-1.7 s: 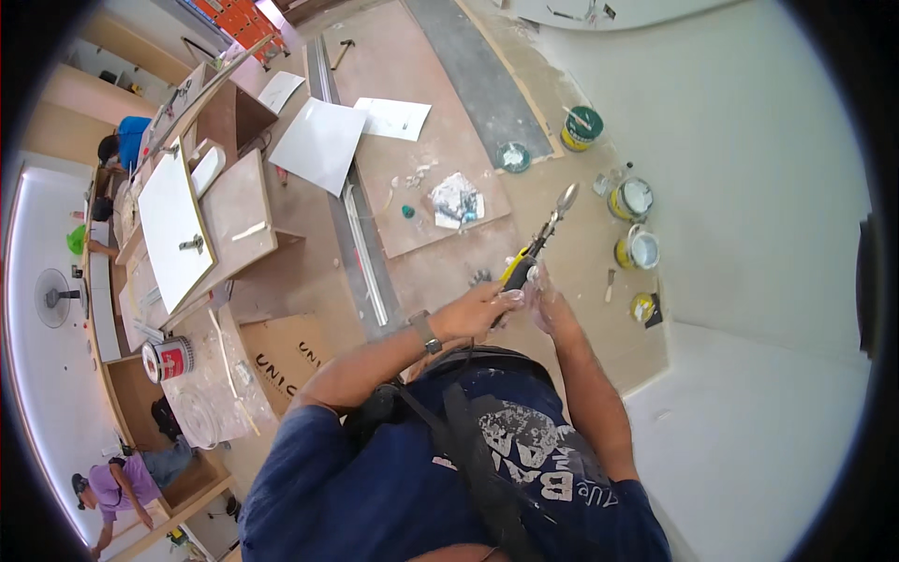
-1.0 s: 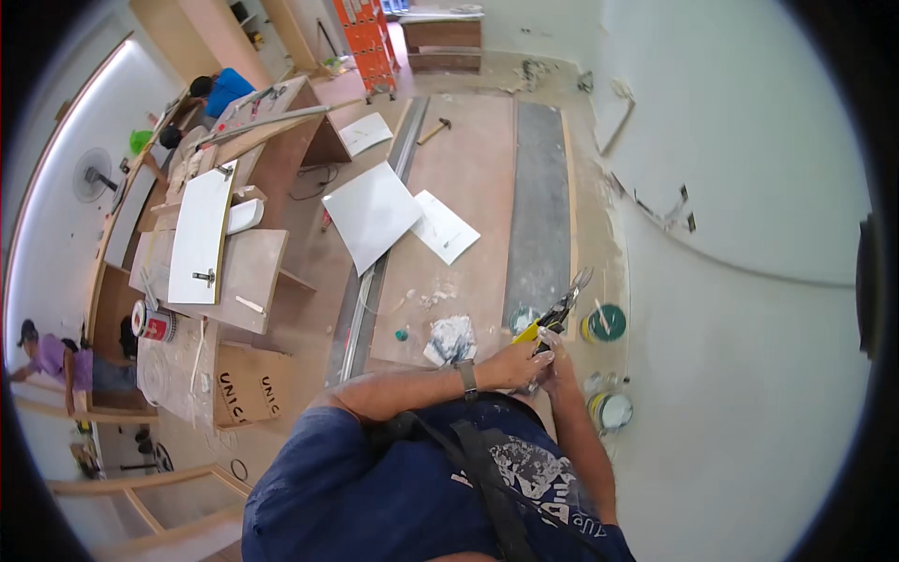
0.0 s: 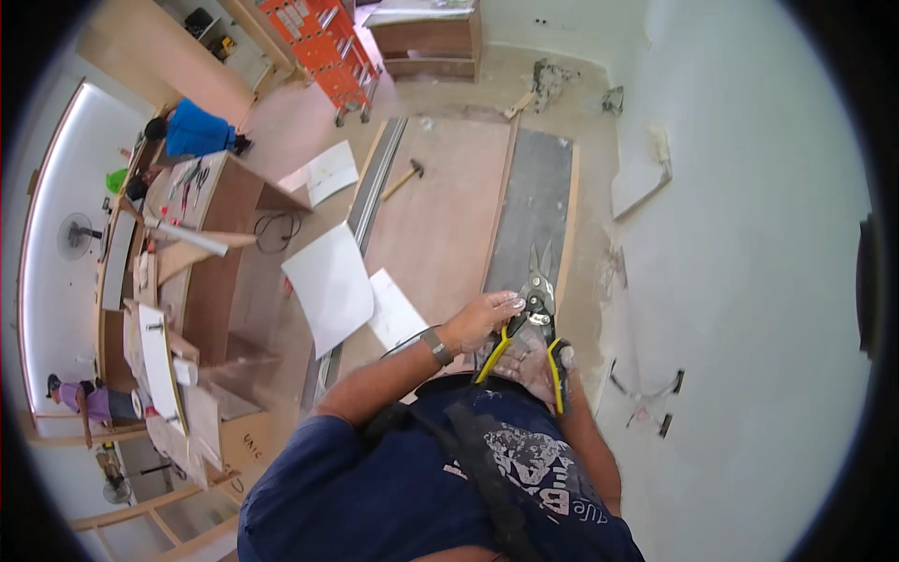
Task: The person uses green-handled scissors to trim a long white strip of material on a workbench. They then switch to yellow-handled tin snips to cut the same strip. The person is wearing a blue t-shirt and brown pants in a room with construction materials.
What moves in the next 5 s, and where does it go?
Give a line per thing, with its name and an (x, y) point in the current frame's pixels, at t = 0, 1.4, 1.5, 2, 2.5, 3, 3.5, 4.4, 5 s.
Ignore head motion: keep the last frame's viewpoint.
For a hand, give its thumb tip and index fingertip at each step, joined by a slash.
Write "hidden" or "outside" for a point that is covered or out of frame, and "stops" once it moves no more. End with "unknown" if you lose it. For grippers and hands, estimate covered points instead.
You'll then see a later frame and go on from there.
yellow-handled tin snips: (535, 318) (526, 4) (521, 5) (501, 12) (495, 13) (486, 9) stops
long white strip: (421, 13) (421, 13) (421, 13) (421, 13) (435, 11) (437, 8) (439, 8) (448, 15) (450, 12)
left hand: (521, 304)/(528, 308) (492, 8)/(499, 13) (477, 15)/(483, 20) (469, 29)/(475, 31) (468, 23)/(473, 22) (468, 18)/(476, 20) (468, 18)/(476, 20) (459, 20)/(465, 25) (462, 17)/(468, 21)
right hand: (559, 358)/(526, 337) (536, 5)/(527, 14) (531, 6)/(525, 15) (506, 7)/(507, 19) (497, 7)/(502, 18) (488, 5)/(492, 13) stops

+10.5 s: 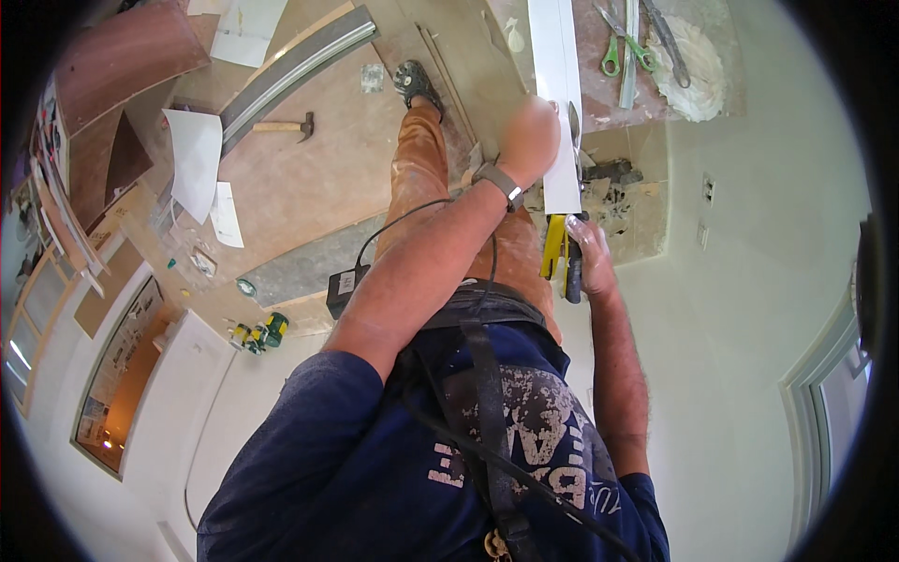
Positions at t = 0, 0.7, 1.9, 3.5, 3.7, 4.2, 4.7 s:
yellow-handled tin snips: (569, 219) (583, 205) (581, 208) (581, 202) stops
left hand: (554, 106)/(547, 120) (557, 110)/(553, 119) (549, 81)/(546, 101) (555, 91)/(548, 114) stops

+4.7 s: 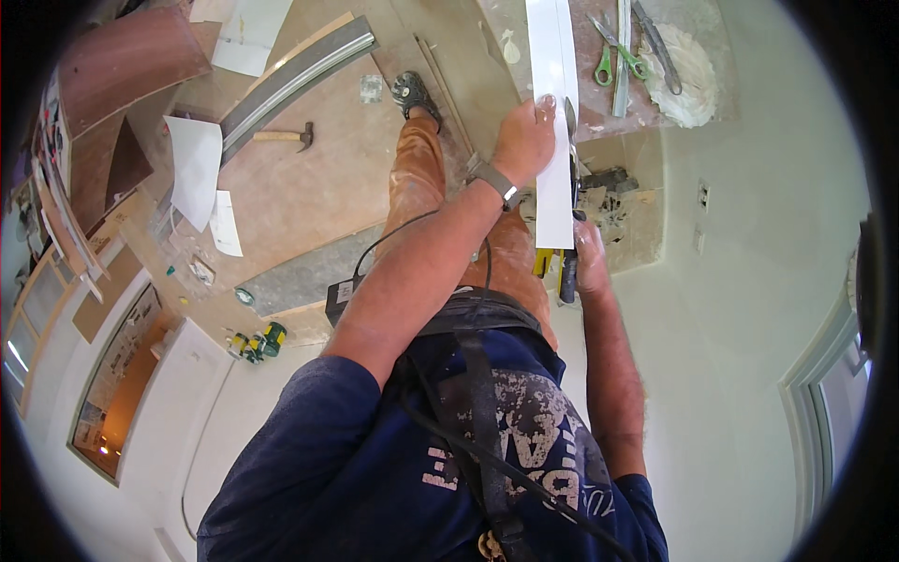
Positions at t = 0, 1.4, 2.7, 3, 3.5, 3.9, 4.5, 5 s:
yellow-handled tin snips: (576, 207) (559, 267) (576, 216) (572, 215) (571, 213) (574, 223) (566, 210) (536, 253)
long white strip: (556, 104) (554, 107) (553, 116) stops
left hand: (551, 102)/(544, 123) (542, 82)/(535, 100) (545, 89)/(538, 103) (546, 90)/(537, 106) (545, 92)/(538, 110) stops
right hand: (572, 225)/(557, 217) (563, 230)/(552, 227) (569, 238)/(557, 227) (566, 233)/(552, 227) (566, 235)/(554, 226) (563, 242)/(557, 226) (563, 232)/(551, 230) (553, 244)/(548, 229)

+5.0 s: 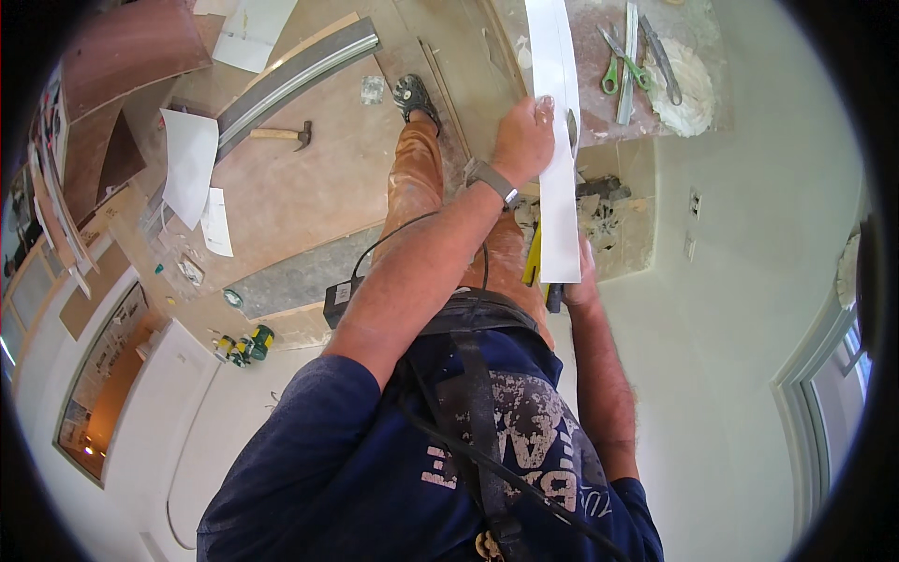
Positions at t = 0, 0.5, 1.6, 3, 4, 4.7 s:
yellow-handled tin snips: (541, 253) (540, 253) (571, 198) (575, 208) (588, 196) (593, 194)
long white strip: (559, 125) (554, 120) (554, 117) (566, 105) stops
left hand: (550, 102)/(542, 119) (545, 98)/(536, 114) (546, 95)/(538, 112) (556, 63)/(546, 83) stops
right hand: (558, 244)/(553, 230) (556, 247)/(556, 224) (569, 219)/(555, 217) (568, 235)/(557, 222) (575, 243)/(574, 220) (592, 222)/(577, 210)

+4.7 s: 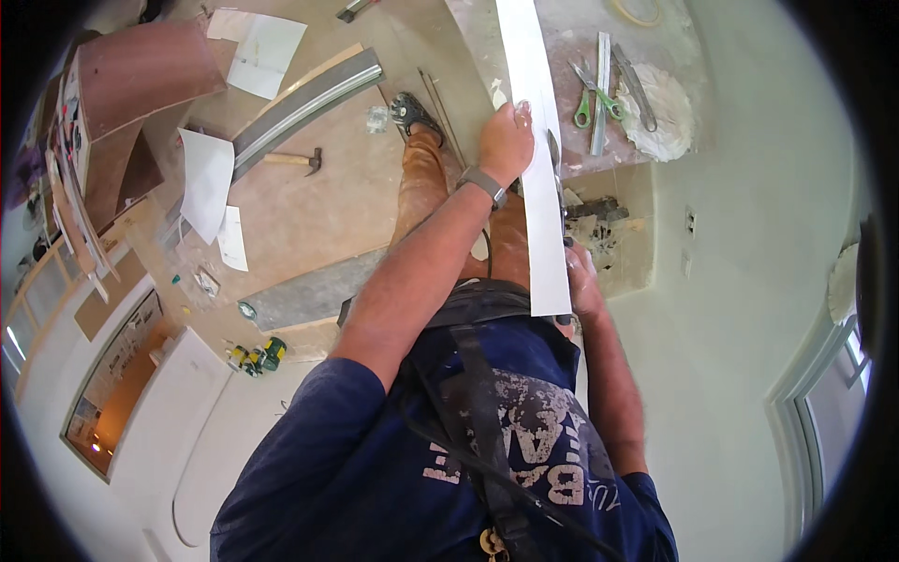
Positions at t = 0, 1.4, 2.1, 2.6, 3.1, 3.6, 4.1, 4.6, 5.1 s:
right hand: (561, 251)/(552, 240) (569, 244)/(550, 246) (565, 239)/(553, 234) (566, 237)/(553, 235) (572, 238)/(548, 242) (564, 238)/(549, 237) (564, 231)/(553, 225) (571, 232)/(559, 233) (572, 234)/(560, 239)

